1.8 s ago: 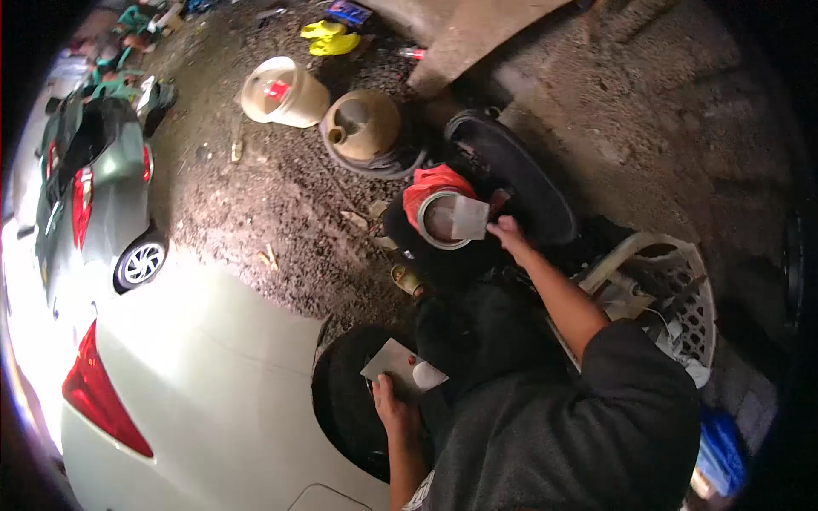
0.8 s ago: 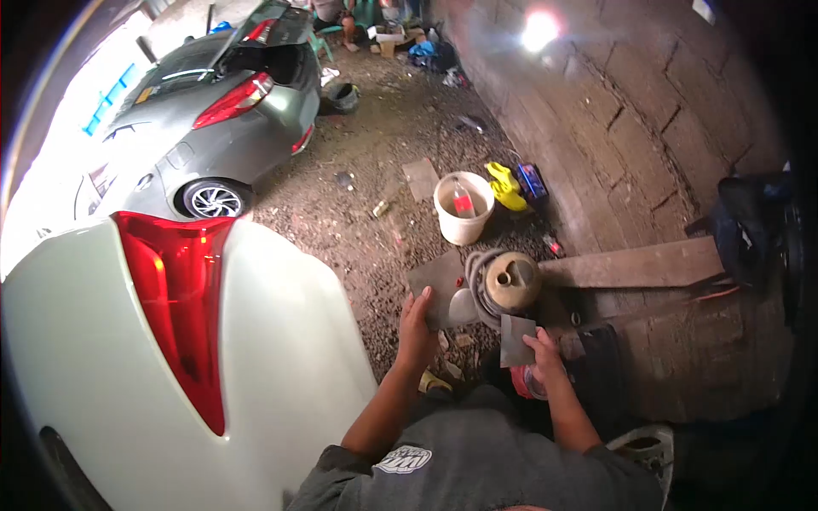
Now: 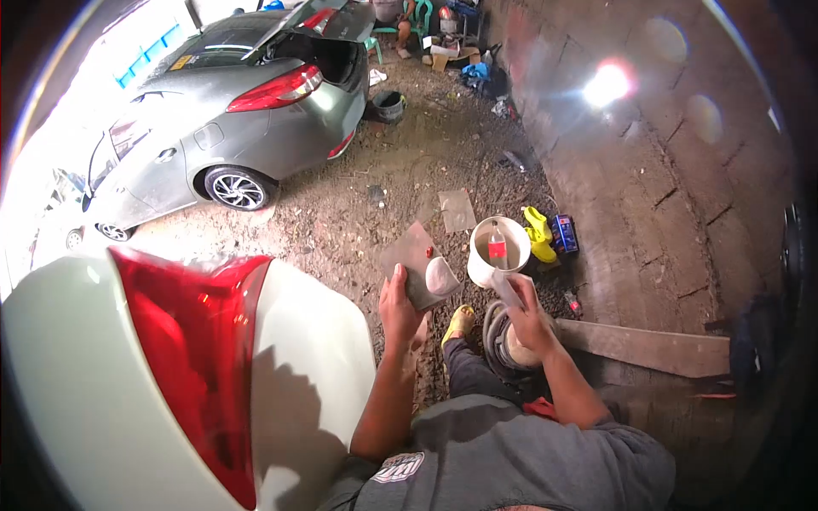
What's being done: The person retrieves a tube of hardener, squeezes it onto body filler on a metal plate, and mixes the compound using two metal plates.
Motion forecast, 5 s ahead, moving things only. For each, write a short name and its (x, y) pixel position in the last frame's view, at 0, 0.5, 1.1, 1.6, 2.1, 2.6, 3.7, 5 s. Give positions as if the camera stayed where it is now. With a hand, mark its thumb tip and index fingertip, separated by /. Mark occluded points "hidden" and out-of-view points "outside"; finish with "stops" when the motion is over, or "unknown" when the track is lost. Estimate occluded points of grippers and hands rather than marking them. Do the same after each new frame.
square metal mixing plate: (419, 266) (459, 159) (437, 79) (403, 57) (408, 55) (417, 43) (428, 41) (456, 28)
square metal spreader plate: (507, 290) (482, 163) (455, 87) (426, 69) (435, 63) (435, 53) (451, 52) (476, 29)
left hand: (396, 266)/(408, 262) (451, 157)/(452, 157) (433, 78)/(434, 81) (397, 55)/(398, 58) (401, 53)/(403, 57) (415, 44)/(417, 43) (428, 41)/(428, 43) (452, 26)/(453, 28)
right hand: (511, 310)/(505, 280) (493, 176)/(483, 151) (461, 87)/(450, 80) (429, 73)/(414, 57) (440, 64)/(426, 56) (438, 53)/(429, 49) (454, 49)/(444, 43) (473, 30)/(467, 24)

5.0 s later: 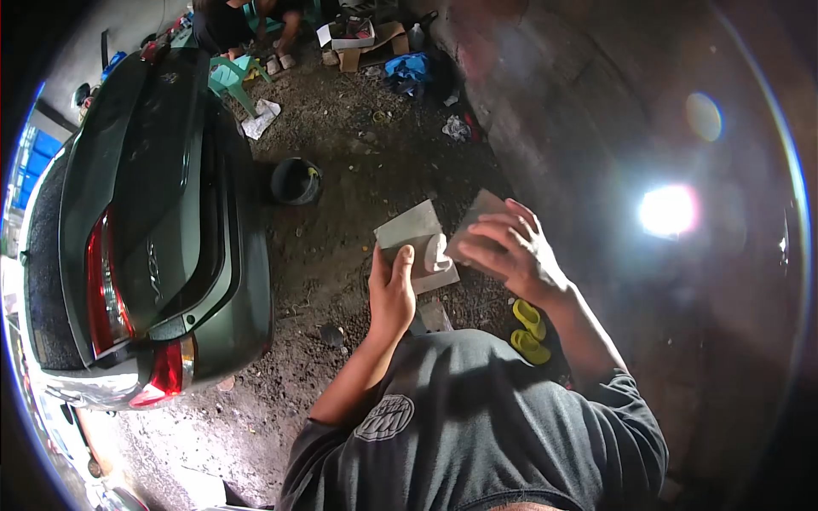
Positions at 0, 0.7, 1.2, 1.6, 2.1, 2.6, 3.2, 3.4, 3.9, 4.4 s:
square metal mixing plate: (415, 247) (285, 112) (289, 108) (299, 63) (265, 59) (281, 81) (272, 74) (261, 76) (279, 83) (285, 73)
square metal spreader plate: (479, 230) (344, 145) (340, 69) (339, 42) (321, 60) (312, 44) (295, 60) (313, 78) (319, 51) (306, 45)
left hand: (404, 247)/(401, 233) (284, 122)/(279, 117) (278, 109)/(276, 108) (297, 63)/(290, 64) (268, 62)/(258, 63) (269, 85)/(267, 87) (271, 74)/(261, 72) (259, 78)/(253, 79) (268, 82)/(268, 85) (277, 75)/(267, 74)
right hand: (475, 265)/(457, 251) (364, 172)/(341, 160) (355, 86)/(329, 80) (356, 51)/(338, 48) (345, 65)/(328, 66) (328, 59)/(304, 53) (316, 63)/(301, 65) (333, 79)/(317, 83) (334, 64)/(309, 58) (320, 53)/(307, 53)

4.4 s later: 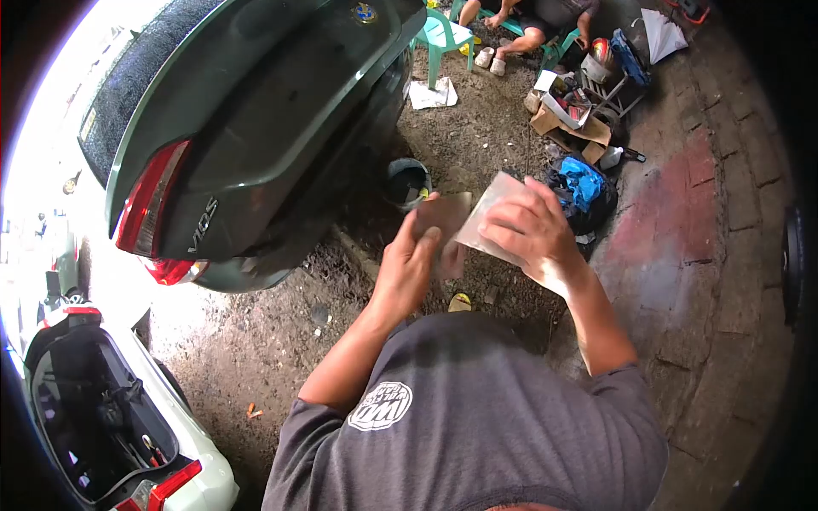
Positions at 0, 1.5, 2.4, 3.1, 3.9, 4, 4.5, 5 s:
square metal mixing plate: (444, 227) (420, 231) (423, 233) (415, 243) (391, 219) (392, 220) (396, 241) (416, 235)
square metal spreader plate: (493, 218) (478, 232) (458, 268) (485, 225) (443, 268) (459, 251) (456, 245) (448, 251)
left hand: (432, 226)/(429, 198) (401, 228)/(409, 218) (420, 243)/(415, 229) (402, 241)/(398, 228) (394, 229)/(375, 196) (390, 227)/(376, 201) (392, 240)/(389, 224) (415, 246)/(403, 213)
right hand: (495, 247)/(483, 237) (497, 270)/(489, 243) (469, 299)/(454, 290) (486, 258)/(472, 244) (467, 289)/(448, 283) (471, 283)/(452, 271) (473, 264)/(452, 257) (464, 274)/(447, 269)

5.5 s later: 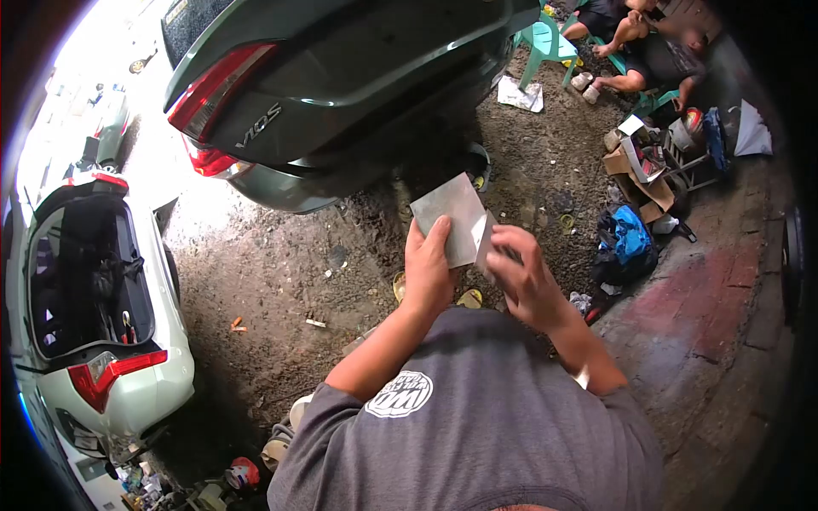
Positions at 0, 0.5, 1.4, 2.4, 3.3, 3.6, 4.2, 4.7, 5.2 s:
square metal mixing plate: (450, 218) (482, 222) (492, 231) (495, 283) (526, 279) (499, 238) (513, 242) (489, 222) (487, 233)
square metal spreader plate: (489, 247) (530, 237) (536, 257) (521, 218) (584, 267) (547, 272) (546, 233) (543, 274) (541, 243)
left hand: (445, 217)/(445, 205) (480, 230)/(476, 210) (487, 229)/(489, 219) (492, 270)/(492, 259) (522, 283)/(520, 261) (485, 233)/(491, 224) (510, 242)/(507, 229) (483, 222)/(480, 214) (484, 232)/(482, 222)
right hand: (493, 275)/(489, 258) (542, 266)/(534, 256) (531, 289)/(535, 275) (532, 202)/(522, 192) (599, 266)/(588, 234) (549, 291)/(552, 268) (555, 255)/(544, 242) (541, 306)/(535, 297) (549, 263)/(535, 252)

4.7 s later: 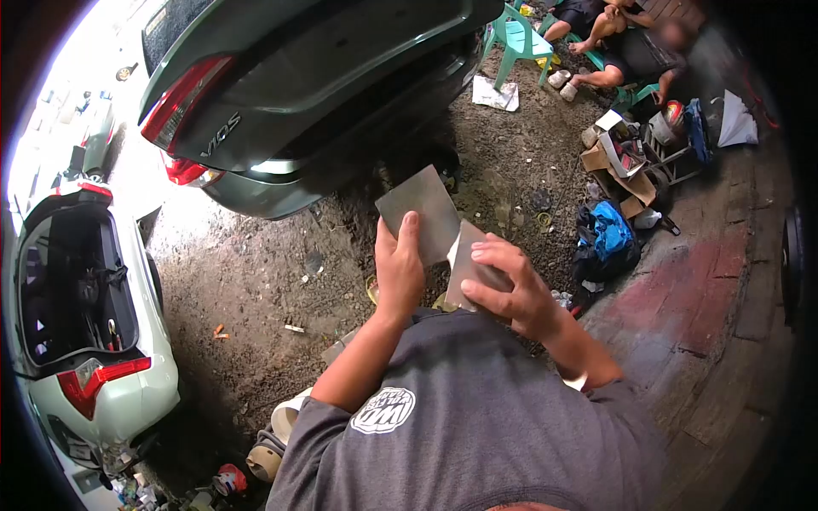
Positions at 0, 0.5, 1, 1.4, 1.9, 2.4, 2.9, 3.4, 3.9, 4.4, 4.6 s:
square metal mixing plate: (419, 215) (416, 226) (426, 221) (418, 220) (409, 229) (421, 215) (415, 226) (413, 216) (474, 186) (521, 196) (551, 161)
square metal spreader plate: (473, 266) (475, 234) (462, 237) (472, 260) (485, 233) (457, 256) (464, 215) (475, 232) (518, 254) (569, 227) (600, 169)
left hand: (410, 215)/(411, 207) (411, 225)/(412, 216) (425, 230)/(423, 217) (410, 220)/(409, 208) (400, 227)/(402, 213) (417, 220)/(407, 188) (399, 217)/(402, 205) (417, 220)/(415, 201) (473, 196)/(461, 168) (512, 186)/(513, 180) (547, 150)/(547, 146)
right hand: (475, 300)/(462, 290) (487, 255)/(467, 243) (475, 267)/(458, 258) (473, 294)/(464, 278) (485, 262)/(467, 252) (465, 281)/(450, 272) (475, 247)/(460, 226) (489, 258)/(471, 247) (526, 283)/(515, 271) (575, 242)/(564, 216) (600, 188)/(595, 165)

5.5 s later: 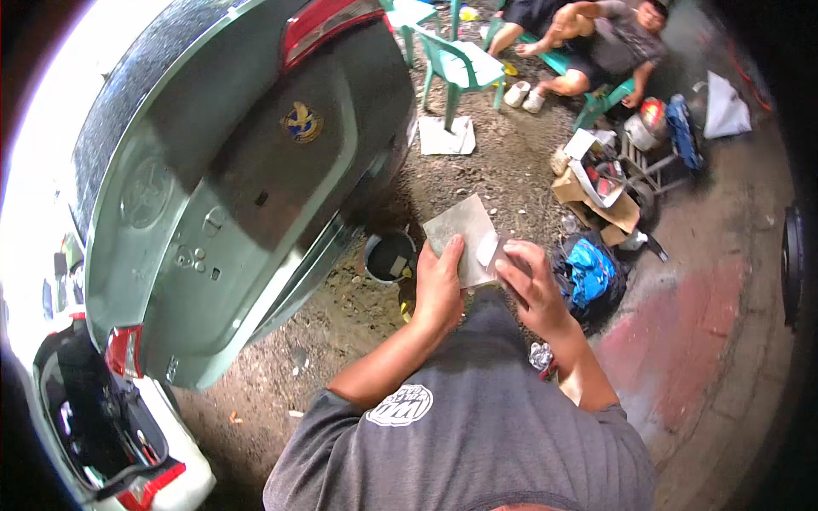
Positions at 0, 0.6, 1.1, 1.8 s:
square metal mixing plate: (463, 240) (475, 171) (486, 171) (461, 121)
square metal spreader plate: (506, 268) (546, 151) (521, 152) (515, 95)
left hand: (459, 236)/(461, 226) (469, 170)/(468, 164) (481, 171)/(471, 164) (475, 130)/(438, 133)
right hand: (508, 286)/(500, 266) (555, 165)/(546, 145) (539, 178)/(529, 157) (534, 122)/(521, 108)

